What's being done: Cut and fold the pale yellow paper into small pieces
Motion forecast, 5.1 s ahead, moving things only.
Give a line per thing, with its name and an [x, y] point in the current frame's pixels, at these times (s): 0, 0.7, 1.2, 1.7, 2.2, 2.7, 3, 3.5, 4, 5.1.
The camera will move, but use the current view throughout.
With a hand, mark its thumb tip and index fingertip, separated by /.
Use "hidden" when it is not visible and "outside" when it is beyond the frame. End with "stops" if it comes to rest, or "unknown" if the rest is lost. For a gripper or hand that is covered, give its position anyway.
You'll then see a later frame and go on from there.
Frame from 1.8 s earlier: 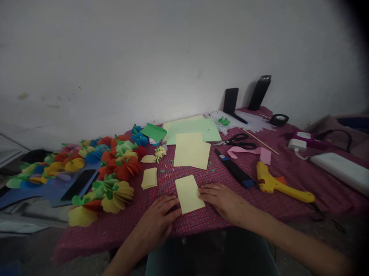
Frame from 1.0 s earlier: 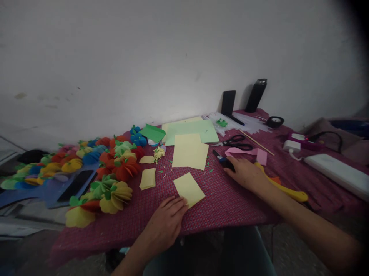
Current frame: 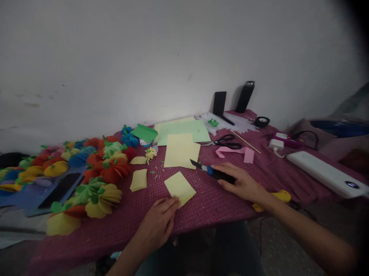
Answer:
black and blue craft knife: [216, 173] [233, 152] [211, 189] [214, 193] [214, 193] [214, 193] [214, 193] [210, 187] [216, 221] [218, 210]
yellow hot glue gun: [268, 198] [268, 198] [268, 198] [257, 188] [258, 184] [252, 164] [249, 164] [252, 167] stops
right hand: [222, 181]/[212, 168] [234, 160]/[228, 143] [214, 200]/[209, 187] [283, 201]/[268, 191] [279, 193]/[270, 187] [268, 172]/[263, 168] [263, 173]/[257, 165] [212, 195]/[208, 181] [231, 232]/[211, 211] [225, 216]/[207, 200]

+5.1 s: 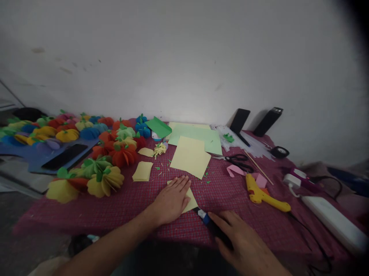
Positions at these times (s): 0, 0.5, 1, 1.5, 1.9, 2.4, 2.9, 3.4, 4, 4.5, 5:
black and blue craft knife: [217, 229] [221, 227] [213, 218] [213, 215] [210, 209] [213, 207] [209, 206] [210, 204] [209, 201] [205, 198] [207, 197]
left hand: [189, 198]/[192, 182] [189, 199]/[193, 181] [190, 199]/[194, 181] [190, 200]/[194, 181] [190, 200]/[194, 181] [180, 190]/[186, 177] [178, 194]/[185, 180] stops
right hand: [224, 238]/[209, 215] [228, 236]/[212, 214] [219, 225]/[205, 206] [218, 221]/[204, 203] [213, 214]/[202, 198] [216, 214]/[205, 198] [211, 211]/[200, 194] [211, 207]/[202, 193] [208, 204]/[200, 190] [204, 201]/[196, 188] [206, 201]/[198, 187]

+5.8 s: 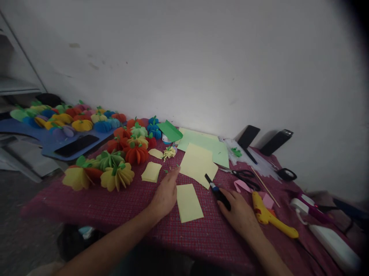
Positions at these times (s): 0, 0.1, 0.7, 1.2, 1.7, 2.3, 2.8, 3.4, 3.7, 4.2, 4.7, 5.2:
small pale yellow paper piece: [189, 202] [189, 202] [187, 203] [195, 190] [204, 180] [203, 179] [206, 179] [202, 180] [202, 181] [202, 181] [202, 182] [201, 186]
black and blue craft knife: [221, 197] [220, 196] [215, 173] stops
left hand: [174, 184]/[181, 169] [170, 180]/[175, 164] [180, 192]/[187, 180] [184, 180]/[182, 164] [201, 180]/[200, 180] [199, 179]/[199, 180] [198, 171]/[202, 170] [197, 173]/[196, 173] [198, 176]/[198, 175] [199, 176]/[198, 176] [199, 176]/[199, 177] [202, 180]/[199, 183]
right hand: [222, 201]/[219, 189] [220, 199]/[218, 188] [192, 200]/[190, 183] [202, 182]/[200, 185] [216, 170]/[213, 172] [210, 177]/[207, 183] [212, 179]/[205, 175] [210, 176]/[205, 170] [206, 178]/[207, 186] [206, 179]/[209, 186] [206, 180]/[207, 186] [204, 183]/[207, 190]

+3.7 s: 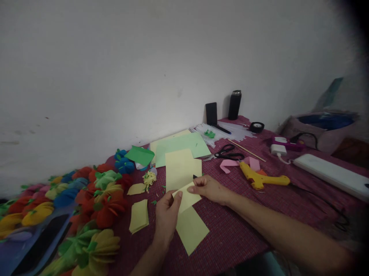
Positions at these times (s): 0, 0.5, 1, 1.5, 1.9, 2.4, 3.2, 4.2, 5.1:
small pale yellow paper piece: [187, 197] [187, 198] [187, 199] [188, 205] [188, 205] [190, 207] [189, 207] [193, 189] [186, 186]
left hand: [181, 194]/[183, 190] [182, 194]/[184, 190] [182, 194]/[185, 192] [186, 196]/[188, 199] [184, 196]/[187, 196] [187, 198]/[190, 201] [186, 198]/[189, 201] [184, 194]/[190, 199] [187, 198]/[189, 195]
right hand: [190, 190]/[196, 195] [190, 192]/[198, 194] [190, 193]/[196, 196] [189, 199]/[198, 201] [189, 198]/[196, 201] [188, 195]/[190, 197] [188, 195]/[189, 197] [196, 180]/[197, 181] [195, 187]/[196, 193]

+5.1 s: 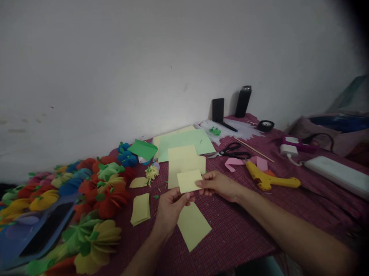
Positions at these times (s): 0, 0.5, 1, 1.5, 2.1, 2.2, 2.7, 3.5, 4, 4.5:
small pale yellow paper piece: [190, 182] [190, 182] [189, 192] [193, 200] [194, 206] [195, 204] [194, 202] [190, 190] [189, 196] [195, 211]
left hand: [190, 194]/[192, 191] [188, 194]/[190, 185] [182, 188]/[187, 187] [189, 192]/[191, 192] [190, 194]/[191, 197] [189, 193]/[190, 197] [188, 191]/[189, 197] [181, 188]/[188, 191] [187, 194]/[191, 200] [191, 201]/[194, 206]
right hand: [199, 184]/[199, 189] [198, 184]/[199, 190] [195, 190]/[201, 197] [195, 188]/[197, 197] [194, 190]/[197, 198] [195, 188]/[197, 196] [197, 187]/[199, 192] [197, 184]/[197, 187] [194, 193]/[192, 198] [194, 194]/[192, 188]

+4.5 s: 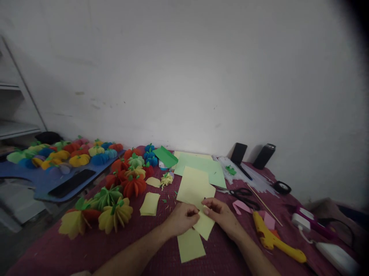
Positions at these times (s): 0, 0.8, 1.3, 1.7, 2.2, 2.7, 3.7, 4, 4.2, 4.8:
small pale yellow paper piece: [204, 223] [202, 219] [193, 212] [184, 198] [168, 201] [154, 203] stops
small pale yellow paper piece: [190, 242] [190, 242] [190, 242] [190, 242] [190, 242] [190, 242] [190, 242] [191, 239] [191, 239] [197, 217]
left hand: [199, 216]/[199, 222] [198, 210]/[197, 216] [192, 199]/[192, 201] [183, 196]/[177, 182] unknown
right hand: [205, 210]/[202, 206] [206, 207]/[207, 213] [205, 213]/[205, 218] [203, 209]/[199, 213] [203, 212]/[199, 218] [201, 214]/[198, 219] [199, 215]/[194, 213] [194, 222]/[188, 213] [192, 223]/[189, 215] [202, 206]/[202, 194]

